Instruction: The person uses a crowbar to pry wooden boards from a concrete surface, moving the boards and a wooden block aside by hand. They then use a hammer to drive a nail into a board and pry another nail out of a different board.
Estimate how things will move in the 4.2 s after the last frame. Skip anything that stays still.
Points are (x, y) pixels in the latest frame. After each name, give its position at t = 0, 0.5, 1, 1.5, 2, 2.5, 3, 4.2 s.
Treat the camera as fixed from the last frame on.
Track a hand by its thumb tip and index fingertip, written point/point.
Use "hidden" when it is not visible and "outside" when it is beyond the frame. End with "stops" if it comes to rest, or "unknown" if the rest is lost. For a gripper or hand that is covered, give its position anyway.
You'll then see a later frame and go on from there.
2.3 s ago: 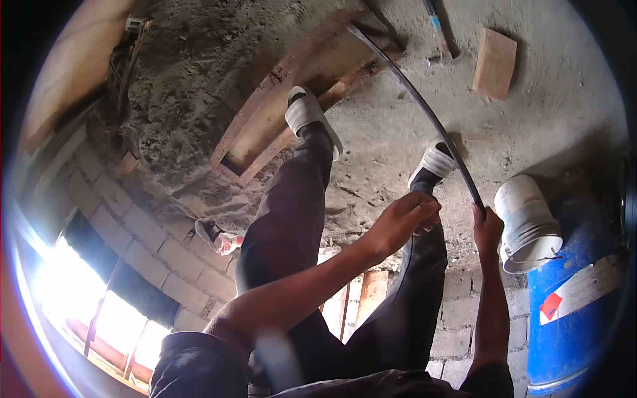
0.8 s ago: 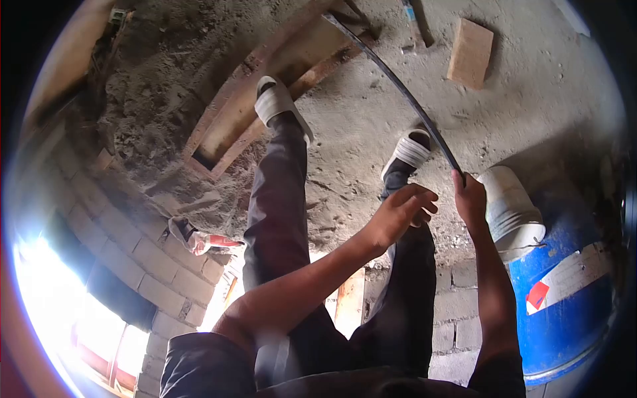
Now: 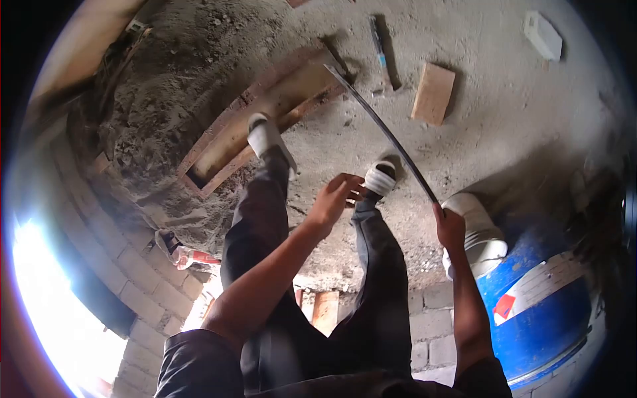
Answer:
black steel crowbar: (387, 133) (428, 57) (416, 10) (393, 11) stops
claw hammer with blue and black grip: (382, 58) (382, 58) (382, 58) (380, 55) (387, 68) (357, 113) (323, 125) (354, 111)
plywood panel with timber frame: (261, 113) (261, 113) (261, 113) (261, 113) (261, 113) (261, 113) (261, 113) (278, 107)
left hand: (356, 177)/(363, 180) (388, 203)/(399, 206) (352, 148)/(363, 152) (371, 130)/(385, 132) (349, 129)/(354, 130) (296, 129)/(313, 127) (287, 150)/(295, 157) (311, 57)/(304, 45)
right hand: (435, 203)/(441, 219) (438, 105)/(433, 119) (409, 37)/(415, 39) (365, 64)/(377, 54) (371, 87)/(384, 81) (345, 115)/(338, 124) (318, 136)/(329, 115) (339, 95)/(343, 110)

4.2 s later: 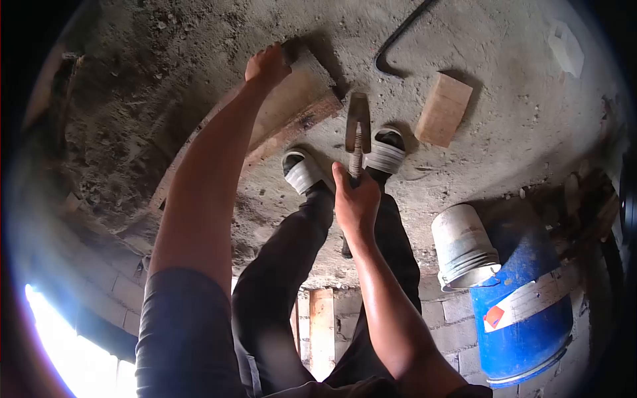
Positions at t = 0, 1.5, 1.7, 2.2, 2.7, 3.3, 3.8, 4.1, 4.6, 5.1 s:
claw hammer with blue and black grip: (355, 169) (362, 164) (364, 154) (322, 143) (237, 176) (400, 190) (414, 213) (409, 181) (421, 165) (410, 156)
plywood panel with timber frame: (249, 124) (242, 132) (242, 135) (245, 135) (243, 164) (270, 161) (276, 155) (276, 154) (295, 151) (299, 155)
left hand: (288, 67)/(276, 50) (291, 116)/(290, 129) (288, 100)/(308, 109) (290, 109)/(301, 130) (296, 166)/(312, 183) (312, 192)/(321, 204) (312, 207)/(326, 209) (309, 216)/(323, 219) (321, 201)/(332, 212) (320, 210)/(332, 223)
right hand: (338, 160)/(342, 173) (334, 157)/(343, 168) (329, 146)/(343, 144) (276, 150)/(293, 166) (196, 213)/(211, 227) (367, 218)/(384, 224) (386, 237)/(399, 240) (402, 222)/(420, 215) (418, 198)/(433, 187) (407, 188)/(420, 178)

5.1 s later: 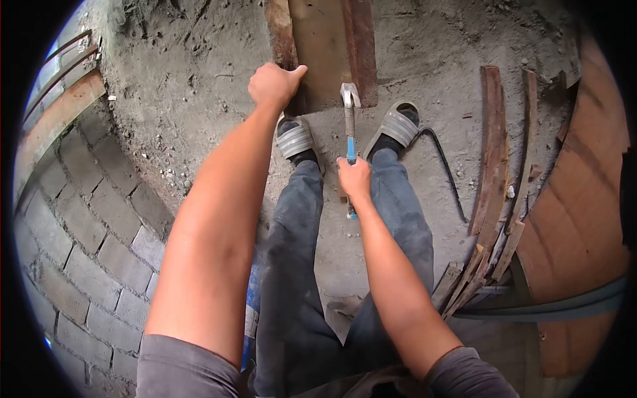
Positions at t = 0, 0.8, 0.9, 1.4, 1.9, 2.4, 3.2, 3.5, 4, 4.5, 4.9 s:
claw hammer with blue and black grip: (351, 149) (360, 124) (380, 134) (355, 159) (351, 160) (350, 152) (369, 155) (355, 137) (360, 126) (361, 144) (421, 133)
plywood panel with timber frame: (318, 30) (325, 36) (329, 33) (333, 35) (326, 34) (328, 37) (331, 23) (330, 30) (331, 26) (333, 18) (327, 52)
left hand: (305, 67)/(275, 77) (313, 75)/(283, 82) (318, 73)/(286, 81) (325, 76)/(303, 81) (312, 78)/(284, 74) (319, 91)/(294, 88) (324, 99)/(291, 97) (323, 101)/(291, 99) (331, 101)/(300, 99) (323, 80)/(306, 83) (314, 132)/(314, 134)
right hand: (340, 155)/(346, 164) (342, 136)/(348, 149) (354, 133)/(356, 146) (347, 172)/(351, 179) (341, 167)/(340, 179) (339, 160)/(344, 169) (358, 163)/(361, 169) (347, 154)/(350, 161) (361, 142)/(362, 148) (358, 155)/(359, 160) (412, 129)/(418, 139)

